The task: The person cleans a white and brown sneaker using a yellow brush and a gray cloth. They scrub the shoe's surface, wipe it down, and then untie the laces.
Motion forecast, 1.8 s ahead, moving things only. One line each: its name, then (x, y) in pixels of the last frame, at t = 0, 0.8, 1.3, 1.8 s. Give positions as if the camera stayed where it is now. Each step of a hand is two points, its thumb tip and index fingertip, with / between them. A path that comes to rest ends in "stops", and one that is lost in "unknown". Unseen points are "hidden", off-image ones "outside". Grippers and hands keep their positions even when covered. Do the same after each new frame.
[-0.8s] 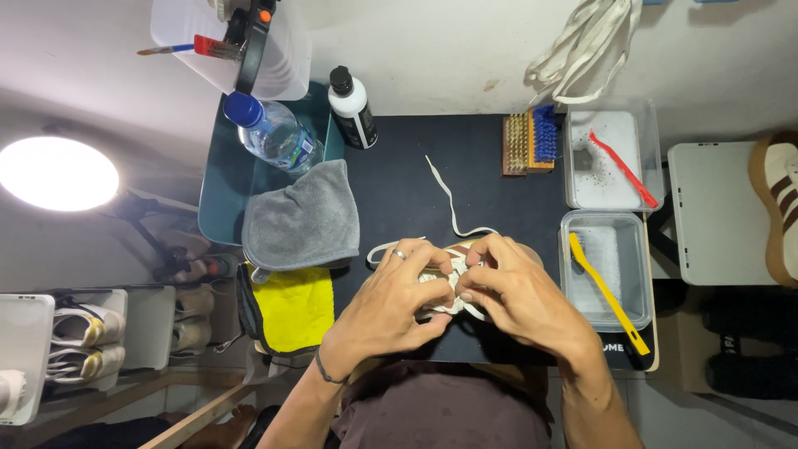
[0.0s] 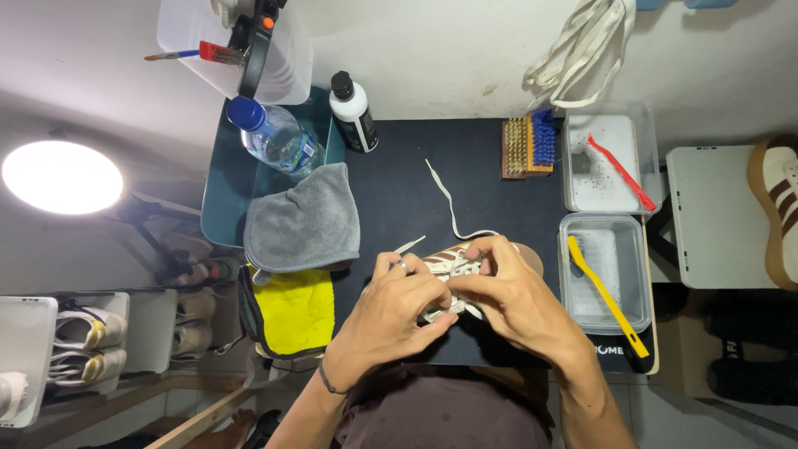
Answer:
white and brown sneaker: (454, 279) (453, 288) (449, 299) (467, 314)
white shoelace: (458, 281) (463, 282) (460, 289) (481, 307)
left hand: (451, 314)/(442, 309) (429, 261)/(423, 280) (424, 268)/(434, 236) (439, 266)/(449, 227)
right hand: (468, 288)/(449, 288) (487, 254)/(468, 238) (480, 273)/(467, 266) outside

